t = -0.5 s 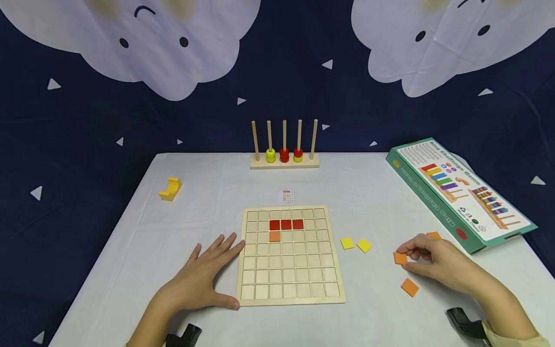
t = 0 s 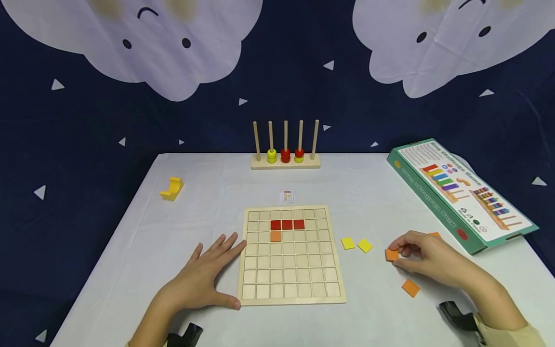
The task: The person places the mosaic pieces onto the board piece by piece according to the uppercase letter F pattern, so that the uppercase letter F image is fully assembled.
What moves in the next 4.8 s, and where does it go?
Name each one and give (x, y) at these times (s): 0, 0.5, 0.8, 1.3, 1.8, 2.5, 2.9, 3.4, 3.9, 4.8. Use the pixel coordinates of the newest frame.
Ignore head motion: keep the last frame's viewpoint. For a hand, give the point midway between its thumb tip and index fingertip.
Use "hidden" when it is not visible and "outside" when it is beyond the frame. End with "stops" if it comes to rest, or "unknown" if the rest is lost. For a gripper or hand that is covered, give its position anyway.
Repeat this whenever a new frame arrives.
orange square tile: (392, 255) (366, 248) (348, 244) (320, 239) (303, 236) (286, 237) (281, 239) (277, 246) stops
right hand: (394, 258) (368, 252) (350, 247) (322, 242) (306, 238) (288, 239) (283, 241) (279, 249) (277, 251) (283, 249)

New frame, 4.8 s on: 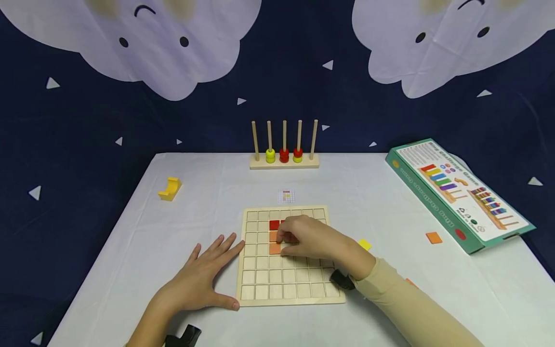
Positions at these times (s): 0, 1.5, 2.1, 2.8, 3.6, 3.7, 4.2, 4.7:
orange square tile: (410, 281) (410, 281) (410, 281) (407, 286) (401, 281) (398, 278) (375, 263) (342, 249)
right hand: (282, 250) (412, 283) (411, 284) (408, 285) (402, 281) (399, 279) (377, 265) (347, 253)

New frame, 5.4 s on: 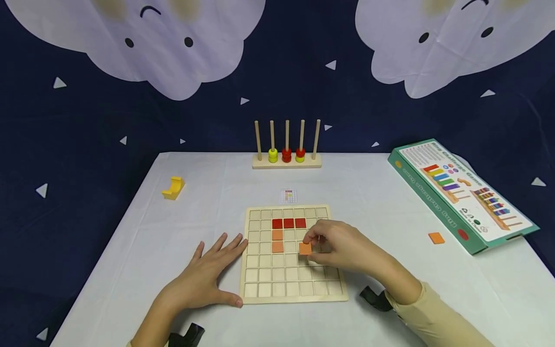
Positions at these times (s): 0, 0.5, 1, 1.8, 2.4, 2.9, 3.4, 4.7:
orange square tile: (305, 249) (287, 250) (282, 258) stops
right hand: (310, 252) (292, 254) (285, 261) (284, 261) (284, 260) (317, 244) (381, 227) (429, 243)

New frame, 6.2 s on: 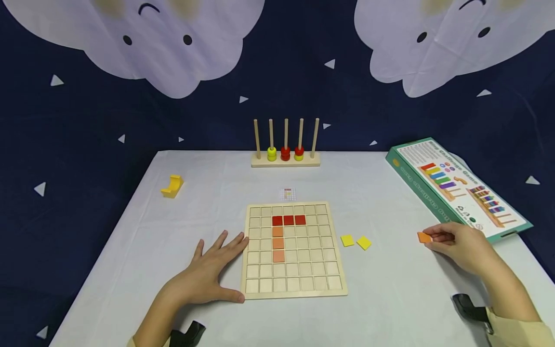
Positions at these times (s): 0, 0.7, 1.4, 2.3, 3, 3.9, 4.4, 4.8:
orange square tile: (424, 237) (419, 235) (373, 229) (301, 254) (282, 265) (279, 268) stops
right hand: (428, 240) (421, 238) (375, 233) (304, 258) (285, 268) (283, 271) stops

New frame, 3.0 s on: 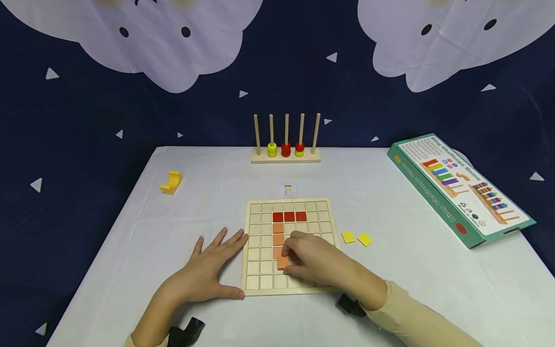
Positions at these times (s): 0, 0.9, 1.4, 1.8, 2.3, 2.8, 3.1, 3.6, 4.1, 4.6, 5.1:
yellow square tile: (349, 237) (349, 237) (349, 237) (349, 237) (349, 237) (349, 237) (349, 237) (349, 237) (347, 234) (347, 234) (341, 224)
right hand: (286, 266) (283, 268) (283, 270) (282, 269) (307, 248) (343, 226) (348, 229) (349, 235) (350, 236) (351, 237) (346, 227)

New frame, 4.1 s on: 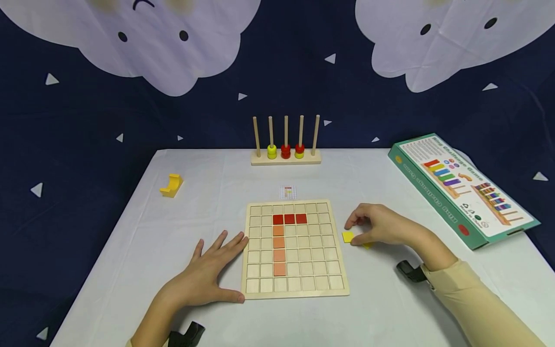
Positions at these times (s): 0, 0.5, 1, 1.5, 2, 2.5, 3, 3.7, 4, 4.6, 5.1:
yellow square tile: (348, 236) (347, 236) (341, 226) (320, 223) (301, 236) (292, 240) stops
right hand: (350, 238) (352, 239) (346, 229) (325, 226) (307, 238) (297, 243) (297, 244) (300, 243) (314, 238) (347, 237) (367, 239)

